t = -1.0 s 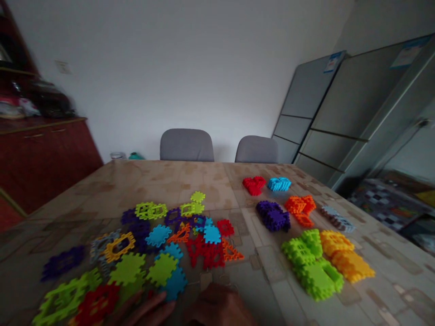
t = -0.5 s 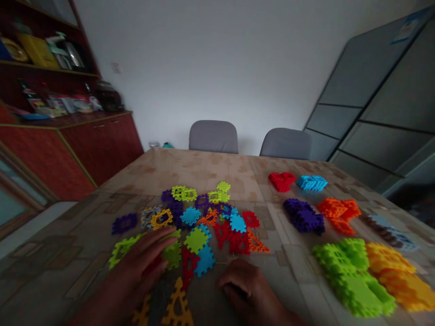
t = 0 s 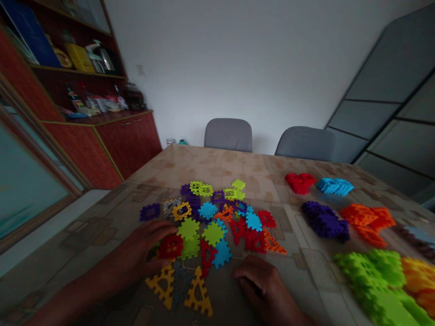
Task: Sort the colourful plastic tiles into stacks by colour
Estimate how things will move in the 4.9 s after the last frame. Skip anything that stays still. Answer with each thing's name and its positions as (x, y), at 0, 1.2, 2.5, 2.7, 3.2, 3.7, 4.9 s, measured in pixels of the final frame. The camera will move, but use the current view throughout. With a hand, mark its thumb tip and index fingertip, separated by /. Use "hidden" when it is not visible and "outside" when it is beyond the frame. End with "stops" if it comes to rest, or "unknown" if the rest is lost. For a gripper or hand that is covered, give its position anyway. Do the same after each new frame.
solid green square tile: (188, 230) (228, 309) hidden hidden hidden hidden hidden
solid green square tile: (213, 234) (209, 237) (224, 296) (224, 285) (224, 285) (224, 285) hidden
left hand: (166, 252)/(175, 230) (224, 300)/(225, 302) (203, 269)/(212, 268) (201, 257)/(210, 263) (249, 185)/(248, 177) (247, 199)/(251, 184) (247, 284)/(243, 287)
right hand: (241, 277)/(233, 286) (228, 252)/(204, 231) (218, 303)/(213, 270) (221, 307)/(217, 262) (237, 271)/(229, 273) (250, 250)/(242, 253) (235, 195)/(236, 191)

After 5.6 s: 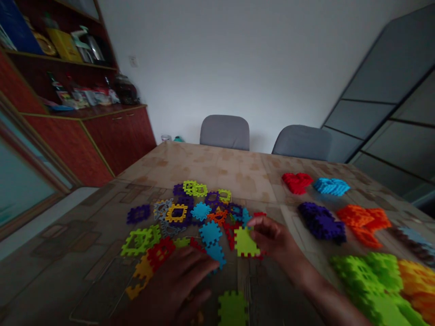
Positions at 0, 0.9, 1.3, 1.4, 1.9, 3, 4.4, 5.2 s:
solid green square tile: (245, 242) (231, 315) (230, 312) (230, 312) (230, 312) hidden hidden hidden
solid green square tile: (181, 244) (181, 255) (184, 249) (185, 245) (190, 246) (229, 317) (238, 319) outside
left hand: (212, 294)/(219, 268) (182, 265)/(194, 242) (177, 253)/(192, 235) (176, 247)/(193, 231) (184, 244)/(196, 231) outside/(232, 289) outside/(236, 280) unknown
right hand: (246, 231)/(246, 228) outside/(224, 304) (254, 256)/(232, 241) (254, 247)/(232, 229) (251, 236)/(234, 229) (256, 300)/(246, 254) outside/(231, 268) outside/(271, 282)

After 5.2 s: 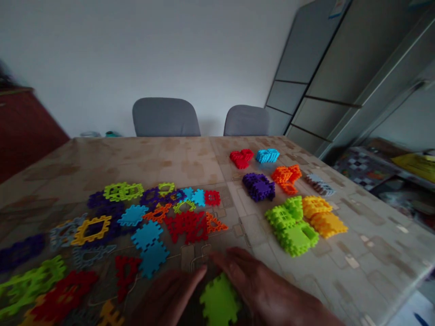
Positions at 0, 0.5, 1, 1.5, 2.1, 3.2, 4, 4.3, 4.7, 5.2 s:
solid green square tile: (220, 300) (310, 238) (301, 238) (302, 236) (300, 235) stops
right hand: (232, 322)/(206, 259) (316, 244)/(307, 216) (311, 248)/(297, 219) (318, 249)/(311, 222) (300, 245)/(303, 214) (319, 243)/(312, 215) (327, 239)/(317, 215) (288, 240)/(277, 218) (169, 298)/(145, 316) (197, 203)/(186, 190)

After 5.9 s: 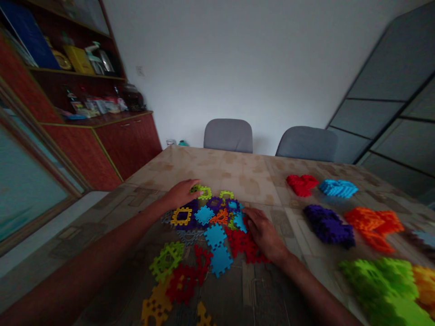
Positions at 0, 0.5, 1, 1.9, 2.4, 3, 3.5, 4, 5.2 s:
red square window tile: (182, 283) (182, 283) (179, 290) (174, 301) (185, 290) outside outside outside outside
red square window tile: (270, 219) (270, 219) (270, 219) (270, 219) (270, 219) (254, 230) (274, 314) (274, 308) (253, 323)
green square frame tile: (196, 189) (202, 210) stops
left hand: (205, 191)/(205, 185) (189, 227)/(195, 210) outside (173, 312)/(183, 284) (173, 301)/(195, 280) outside outside outside/(254, 313) outside
right hand: (248, 220)/(239, 212) (247, 240)/(240, 233) outside/(219, 311) (208, 277)/(209, 271) (234, 277)/(231, 278) (257, 231)/(252, 232) (289, 290)/(276, 281) outside/(256, 275) outside/(243, 276)

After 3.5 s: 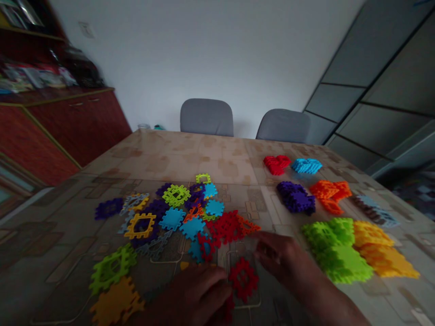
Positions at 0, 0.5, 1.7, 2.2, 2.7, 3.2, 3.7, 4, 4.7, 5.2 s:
red square window tile: (224, 310) (222, 302) (223, 296) hidden hidden hidden hidden hidden hidden hidden
red square window tile: (243, 278) (243, 273) (223, 289) (223, 290) (223, 290) hidden hidden hidden hidden hidden
red square window tile: hidden hidden hidden (231, 223) (231, 226) (228, 290) (227, 297) (227, 298) (225, 290) (225, 290)
left hand: outside/(230, 293) (224, 325)/(225, 281) (221, 323)/(200, 300) (208, 272)/(212, 263) (199, 254)/(208, 256) (196, 261)/(209, 258) (223, 321)/(228, 276) (229, 315)/(232, 271) (230, 314)/(231, 269) (210, 232)/(224, 218)
right hand: (258, 256)/(247, 250) (251, 289)/(228, 249) (235, 302)/(215, 251) (245, 246)/(228, 227) (238, 236)/(232, 236) (232, 272)/(227, 287) (248, 254)/(239, 260) (245, 251)/(239, 260) (245, 240)/(236, 240) (231, 247)/(220, 226)

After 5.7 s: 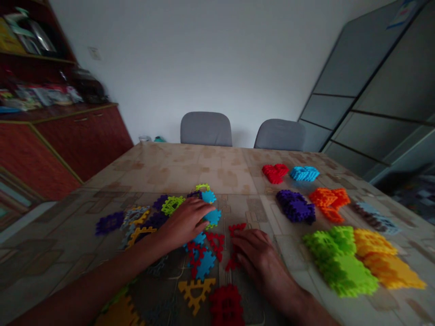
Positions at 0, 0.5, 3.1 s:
red square window tile: (226, 306) (226, 306) (240, 272)
solid blue square tile: (212, 216) (212, 234) (212, 234)
left hand: (205, 221)/(216, 212) (192, 244)/(204, 251) outside
right hand: (239, 255)/(228, 246) (239, 259)/(226, 248) (242, 291)/(225, 263)

